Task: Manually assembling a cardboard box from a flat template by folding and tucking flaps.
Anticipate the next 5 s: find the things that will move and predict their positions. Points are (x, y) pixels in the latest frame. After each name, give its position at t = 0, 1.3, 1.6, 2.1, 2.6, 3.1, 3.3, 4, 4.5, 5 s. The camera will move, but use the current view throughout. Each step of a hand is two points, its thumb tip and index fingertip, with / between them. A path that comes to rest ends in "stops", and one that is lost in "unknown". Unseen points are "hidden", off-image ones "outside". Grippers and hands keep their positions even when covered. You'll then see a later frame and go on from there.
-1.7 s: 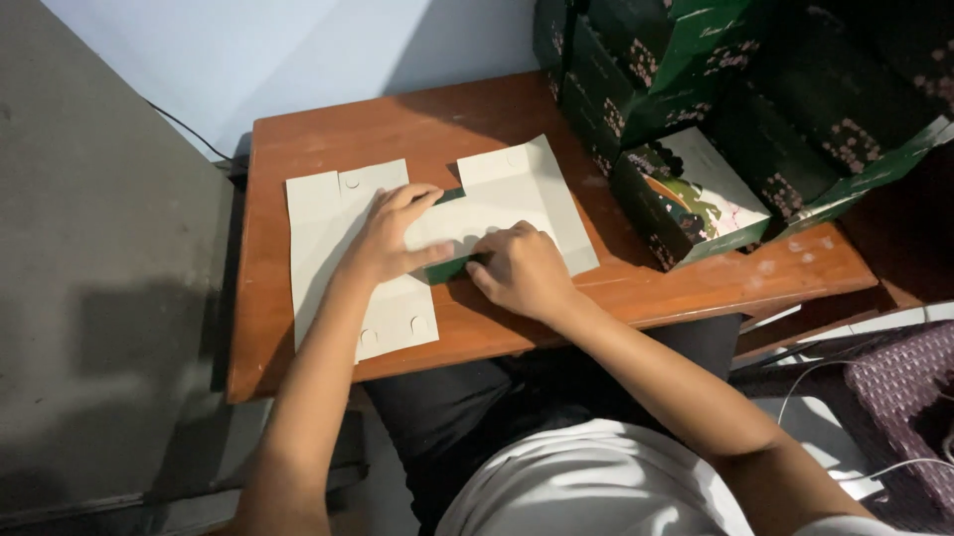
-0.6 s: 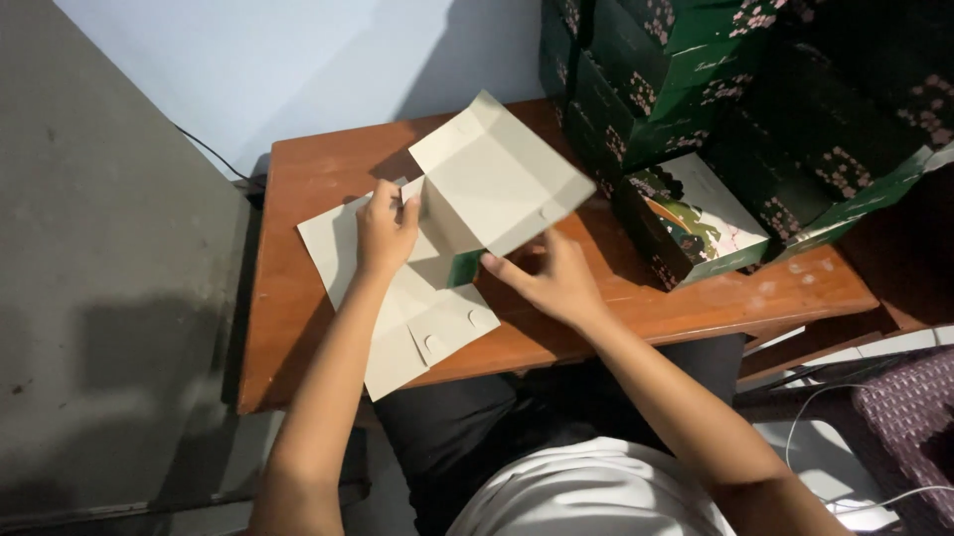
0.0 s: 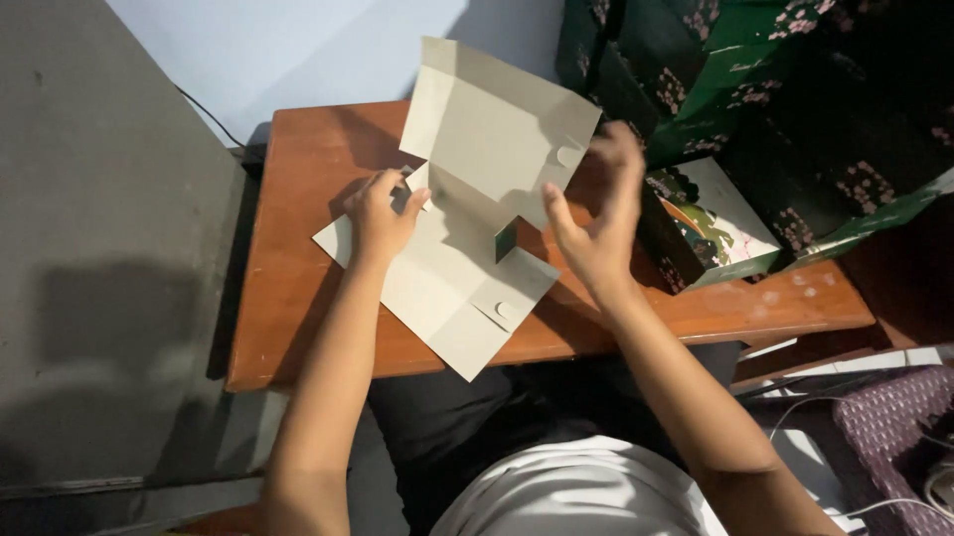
green and cream cardboard box: (455, 231) (489, 199) (488, 206) (483, 190) (485, 186) (491, 187) (491, 188) (486, 184) (471, 181) (468, 183)
left hand: (428, 193)/(406, 188) (417, 229)/(385, 194) (424, 227)/(384, 195) (398, 204)/(394, 197) (426, 197)/(426, 204) (429, 208)/(426, 218) (427, 207)/(423, 217) (433, 209)/(431, 220) (414, 191)/(415, 211) (413, 197)/(408, 216)
right hand: (556, 182)/(619, 127) (432, 197)/(442, 170) (441, 185)/(438, 143) (428, 196)/(432, 179) (438, 207)/(440, 196) (436, 214)/(440, 196) (437, 215)/(439, 199) (440, 221)/(444, 217) (436, 206)/(426, 199) (425, 190)/(419, 202)

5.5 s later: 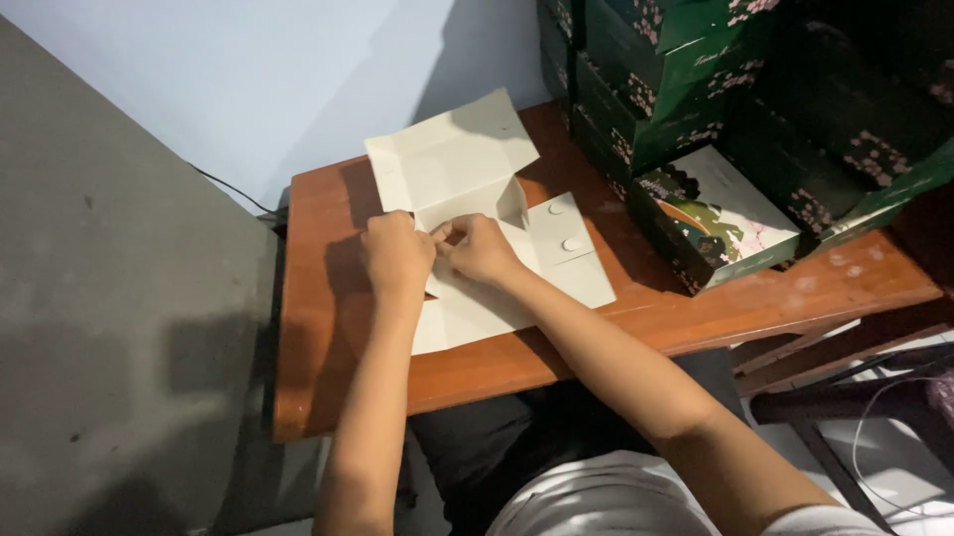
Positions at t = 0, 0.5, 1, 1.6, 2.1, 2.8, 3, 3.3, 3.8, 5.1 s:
green and cream cardboard box: (468, 211) (475, 225) (464, 222) (466, 231) (470, 233) (465, 232) (460, 231) (472, 226) (473, 228) (461, 198)
left hand: (411, 236)/(409, 237) (435, 232)/(405, 224) (517, 208)/(512, 188) (524, 233)/(519, 227) (525, 231)/(526, 230) (525, 229)/(527, 229) (547, 225)/(515, 203) (442, 336)/(342, 329) (416, 305)/(416, 283) (533, 248)/(525, 238)
right hand: (432, 247)/(437, 247) (566, 223)/(576, 174) (554, 208)/(545, 195) (533, 216)/(534, 208) (527, 206)/(532, 221) (554, 261)/(570, 216) (568, 329)/(583, 245) (583, 299)/(588, 241) (561, 276)/(560, 249) (531, 232)/(542, 249)

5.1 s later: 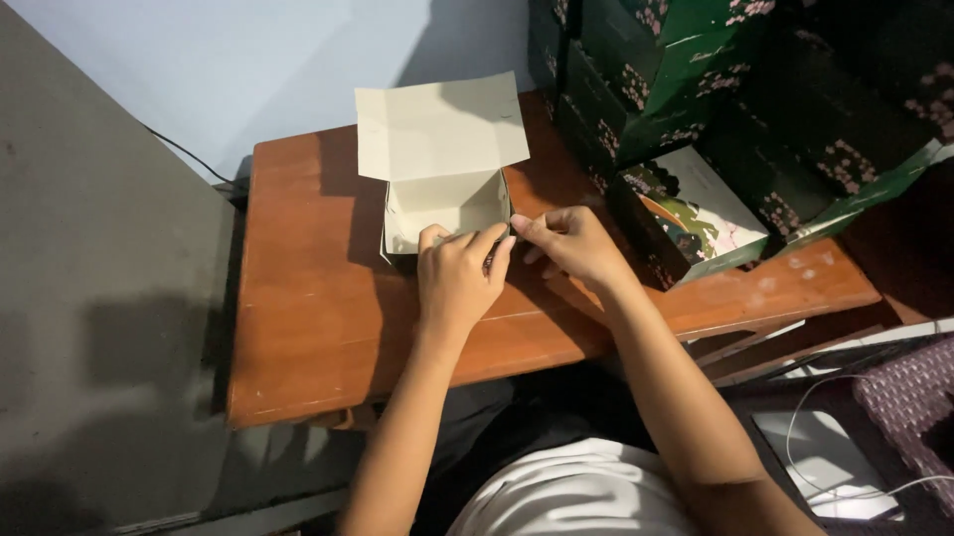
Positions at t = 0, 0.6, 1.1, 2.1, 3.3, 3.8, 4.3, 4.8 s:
green and cream cardboard box: (444, 186) (443, 186) (445, 186) (443, 188) (474, 183) (482, 181) (507, 195) (503, 186)
left hand: (513, 241)/(506, 230) (504, 240)/(500, 232) (508, 247)/(502, 242) (507, 249)/(498, 245) (459, 271)/(458, 263) (465, 276)/(454, 267) (463, 286)/(459, 283) (466, 284)/(463, 287)
right hand: (512, 224)/(520, 242) (525, 224)/(516, 239) (518, 237)/(514, 244) (512, 236)/(509, 245) (475, 255)/(491, 266) (468, 263)/(470, 253) (473, 292)/(481, 278) (475, 288)/(484, 283)

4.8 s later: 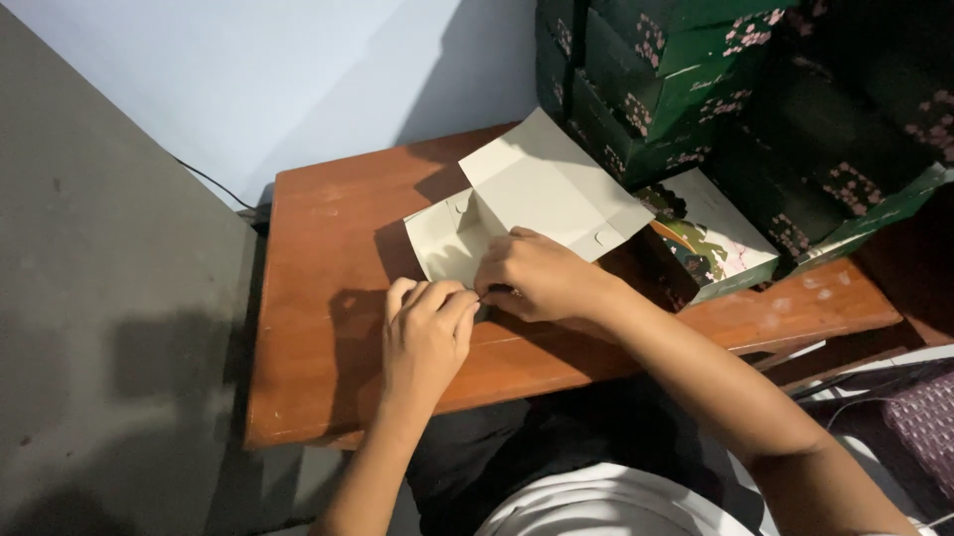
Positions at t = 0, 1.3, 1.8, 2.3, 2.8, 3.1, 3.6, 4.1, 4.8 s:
green and cream cardboard box: (510, 205) (480, 220) (480, 223) (475, 229) (474, 226) (474, 223) (483, 223) (480, 220) (476, 227)
left hand: (475, 301)/(472, 304) (471, 311)/(474, 290) (509, 304)/(507, 306) (502, 305)/(498, 317) (503, 300)/(504, 311) (510, 305)/(513, 315) (508, 297)/(510, 311) (509, 317)/(503, 296) (511, 321)/(508, 314)
right hand: (484, 305)/(492, 300) (501, 296)/(496, 284) (525, 316)/(522, 306) (519, 302)/(514, 297) (525, 314)/(520, 303) (530, 315)/(528, 304) (522, 320)/(519, 310) (525, 327)/(523, 305) (523, 310)/(522, 315)

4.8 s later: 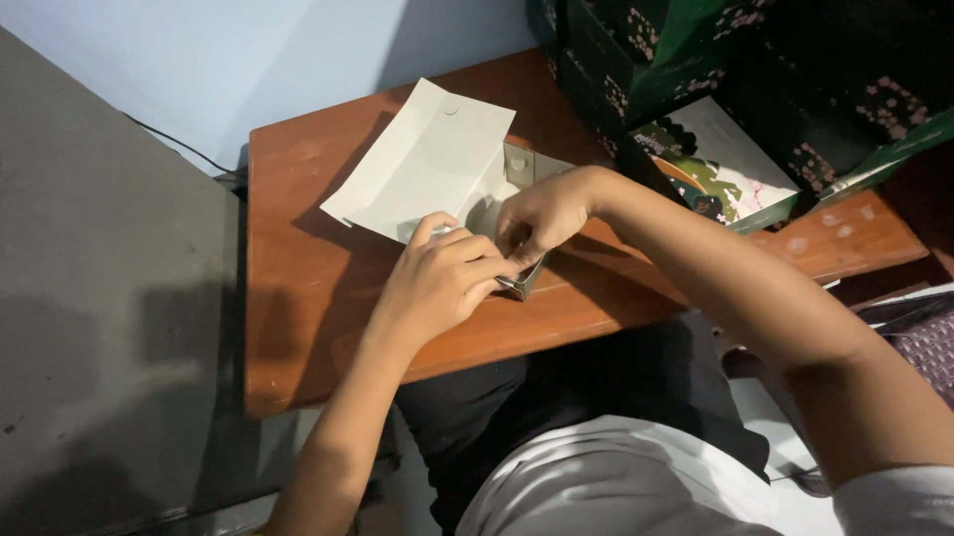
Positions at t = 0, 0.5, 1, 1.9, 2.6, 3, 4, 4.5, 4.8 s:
green and cream cardboard box: (462, 183) (463, 182) (466, 186) (463, 197) (449, 216) (441, 209) stops
left hand: (505, 283)/(502, 276) (511, 281)/(502, 287) (510, 278)/(496, 285) (406, 202)/(390, 196) (591, 129)/(555, 130) (509, 158)/(507, 154) (521, 204)/(515, 213) stops
right hand: (518, 270)/(517, 276) (510, 282)/(515, 281) (540, 171)/(545, 157) (525, 144)/(545, 101) (542, 154)/(543, 142) (541, 157)/(543, 136) (527, 194)/(526, 188) (533, 200)/(521, 190) (531, 200)/(531, 195)

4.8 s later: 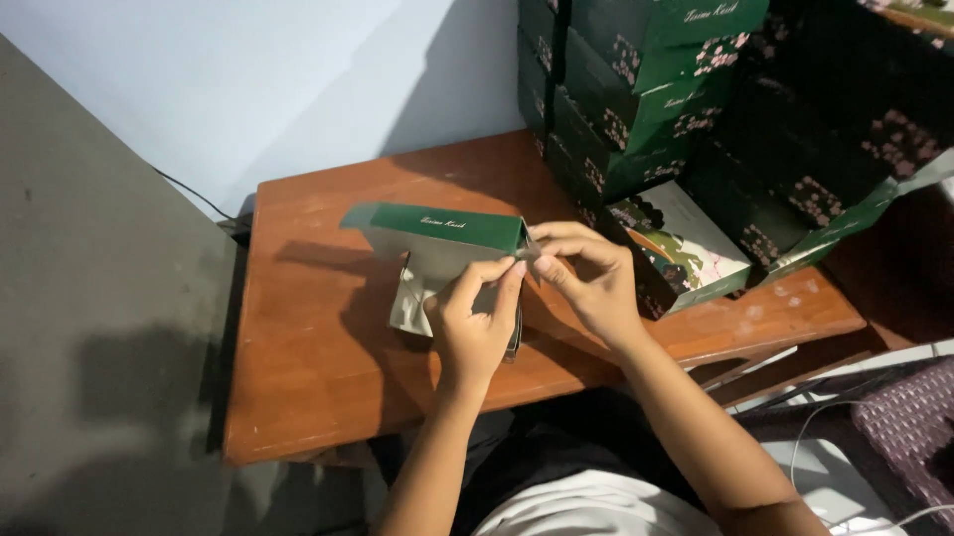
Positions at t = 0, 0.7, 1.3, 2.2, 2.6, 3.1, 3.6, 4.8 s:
green and cream cardboard box: (444, 268) (446, 257) (445, 239) (469, 245) (471, 244) (477, 241) (480, 250) (504, 247)
left hand: (521, 263)/(514, 266) (539, 267)/(525, 264) (513, 235)/(511, 237) (386, 211)/(376, 198) (366, 197)/(378, 181) (389, 223)/(421, 217) (395, 249)/(421, 236) (445, 275)/(442, 279)
right hand: (529, 260)/(530, 256) (513, 262)/(534, 217) (505, 276)/(517, 225) (540, 214)/(529, 202) (539, 211)/(526, 194) (546, 176)/(538, 157) (535, 187)/(534, 168) (458, 278)/(465, 271)

